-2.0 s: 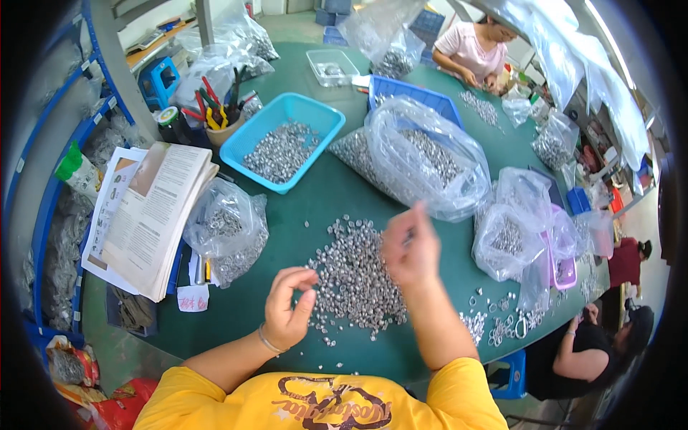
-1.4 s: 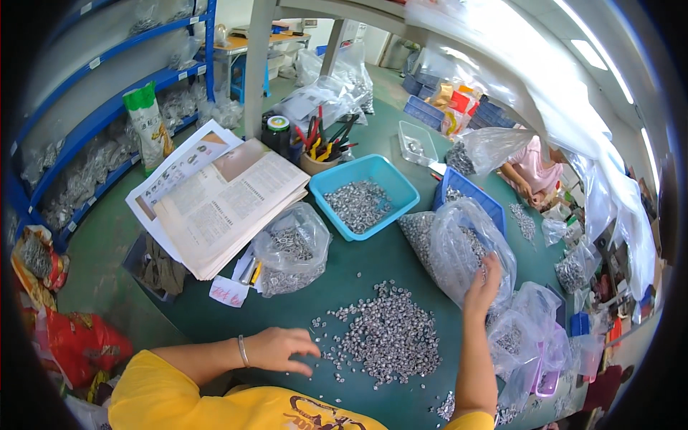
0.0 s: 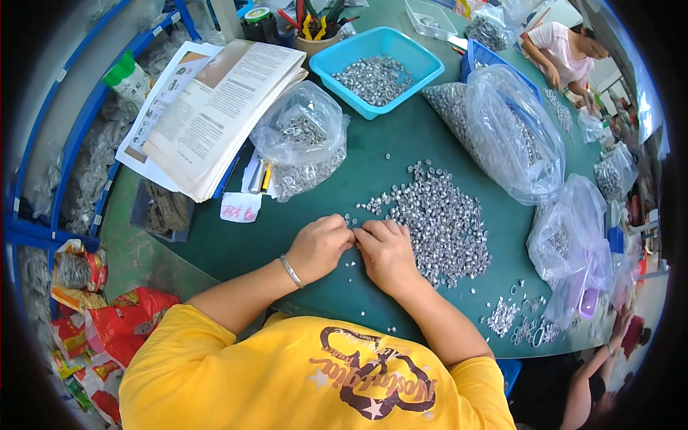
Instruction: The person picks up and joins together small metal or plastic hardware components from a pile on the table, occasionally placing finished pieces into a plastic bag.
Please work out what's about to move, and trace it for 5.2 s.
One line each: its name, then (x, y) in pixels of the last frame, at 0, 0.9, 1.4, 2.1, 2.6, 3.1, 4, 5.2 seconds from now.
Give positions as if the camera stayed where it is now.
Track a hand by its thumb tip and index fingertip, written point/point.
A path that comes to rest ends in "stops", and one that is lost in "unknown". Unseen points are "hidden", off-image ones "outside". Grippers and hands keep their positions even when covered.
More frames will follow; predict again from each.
pile of small silver metal caps: (439, 224) (439, 224) (444, 216) (434, 214) (436, 212) (433, 214) (435, 214) (425, 231)
left hand: (348, 243)/(348, 238) (377, 250)/(382, 244) (415, 278)/(429, 235) (422, 275)/(433, 234) (425, 254)/(434, 240) (428, 248)/(433, 241) (434, 245)/(443, 232) (381, 254)/(399, 238)
right hand: (366, 244)/(360, 236) (484, 308)/(487, 302) (417, 261)/(450, 236) (432, 256)/(453, 234) (440, 253)/(455, 234) (443, 251)/(456, 232) (444, 248)/(459, 226) (442, 259)/(440, 249)

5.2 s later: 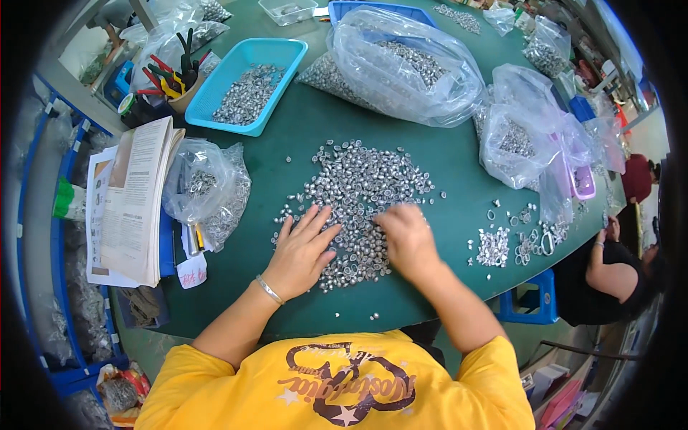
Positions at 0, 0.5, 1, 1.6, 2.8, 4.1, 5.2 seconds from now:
handful of silver metal caps: hidden hidden (356, 242) (354, 254) (330, 221) (268, 220) (329, 249)
handful of silver metal caps: hidden hidden (379, 242) (376, 253) (385, 212) (379, 217) (352, 245)
left hand: (328, 253)/(338, 229) (346, 207)/(347, 201) (357, 239)/(360, 238) (345, 253)/(352, 244) (340, 230)/(339, 226) (272, 202)/(276, 199) (321, 251)/(332, 242)
right hand: (391, 228)/(382, 220) (396, 223)/(389, 216) (385, 241)/(379, 234) (382, 250)/(379, 239) (382, 207)/(377, 199) (372, 212)/(372, 211) (350, 240)/(343, 243)

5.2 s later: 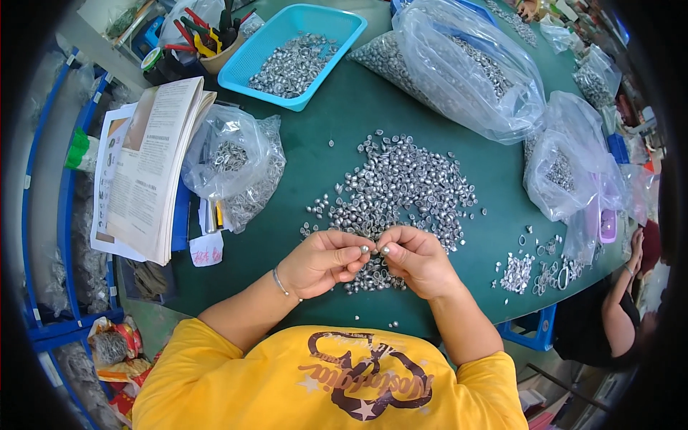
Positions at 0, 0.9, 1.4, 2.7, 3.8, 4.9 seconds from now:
handful of silver metal caps: (362, 250) (337, 236) (349, 243) (329, 238) (319, 233) (310, 236)
handful of silver metal caps: (387, 250) (385, 240) (371, 237) (386, 235) (383, 238) (420, 243)
left hand: (354, 252)/(367, 244) (355, 239)/(354, 234) (340, 236)/(348, 247) (343, 239)/(343, 234) (310, 227)/(318, 226) (308, 242)/(308, 227)
right hand: (386, 245)/(378, 246) (373, 239)/(375, 237) (371, 241)/(372, 235) (381, 233)/(379, 229) (374, 239)/(375, 236) (408, 245)/(406, 248)

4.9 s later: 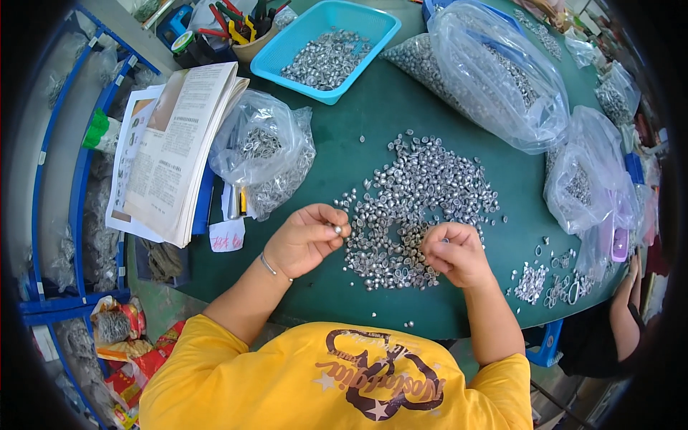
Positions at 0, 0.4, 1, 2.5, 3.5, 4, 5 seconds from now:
handful of silver metal caps: (335, 229) (343, 226) (310, 84) hidden hidden hidden hidden
handful of silver metal caps: (443, 244) (411, 247) (431, 241) (419, 253) (405, 258) (398, 254) (397, 259)
handful of silver metal caps: hidden hidden hidden (372, 250) (361, 251) (363, 246) (355, 245)
left hand: (332, 235)/(334, 220) (338, 226)/(339, 215) (304, 68)/(307, 65) (365, 243)/(371, 244) (372, 254)/(371, 248) (372, 246)/(371, 240) (351, 234)/(363, 231)
right hand: (431, 245)/(429, 248) (399, 246)/(401, 244) (436, 237)/(431, 238) (408, 256)/(405, 249) (394, 253)/(394, 248) (391, 253)/(392, 248) (383, 263)/(380, 255)

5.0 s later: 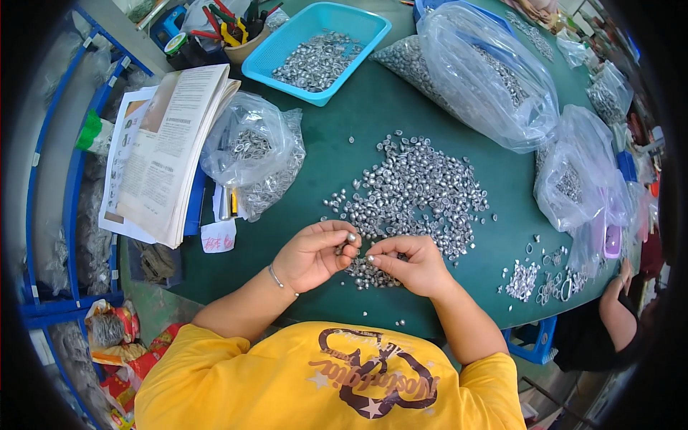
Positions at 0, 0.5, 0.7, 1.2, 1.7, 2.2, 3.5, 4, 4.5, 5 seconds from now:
handful of silver metal caps: (387, 258) (396, 260) (386, 260) (401, 266) (431, 280) (406, 289) (417, 277) (391, 271) (406, 273) (425, 271)
handful of silver metal caps: (345, 244) (318, 245) (339, 253) (352, 260) (358, 269) (337, 256) (368, 274) (333, 251) (355, 267) (347, 267)
left hand: (341, 233)/(353, 230) (345, 249)/(341, 245) (354, 257)/(354, 250) (362, 268)/(368, 261) (358, 252)/(365, 259) (357, 264)/(356, 259) (370, 265)/(381, 263) (339, 247)/(343, 242) (368, 275)/(368, 267) (370, 280)/(369, 272)
right hand: (373, 262)/(370, 254) (386, 257)/(385, 256) (377, 262)/(377, 256) (390, 270)/(388, 265) (444, 267)/(430, 272) (394, 287)/(396, 283) (415, 270)/(409, 265) (378, 266)/(381, 266) (401, 260)/(395, 263) (429, 257)/(426, 269)

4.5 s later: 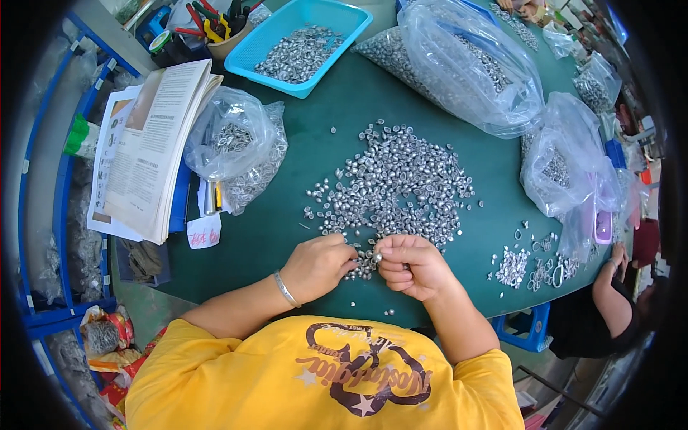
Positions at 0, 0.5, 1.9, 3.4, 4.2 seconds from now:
handful of silver metal caps: (392, 261) (411, 259) (377, 217) (398, 208) (363, 193)
handful of silver metal caps: (342, 258) (333, 256) (329, 207) (316, 212) (317, 215)
left hand: (355, 265)/(355, 257) (357, 269)/(354, 260) (335, 212)/(334, 205) (332, 218)/(332, 213) (317, 213)/(324, 209)
right hand: (387, 248)/(382, 252) (415, 244)/(413, 256) (362, 219)/(358, 212) (389, 194)/(381, 195) (352, 192)/(349, 191)

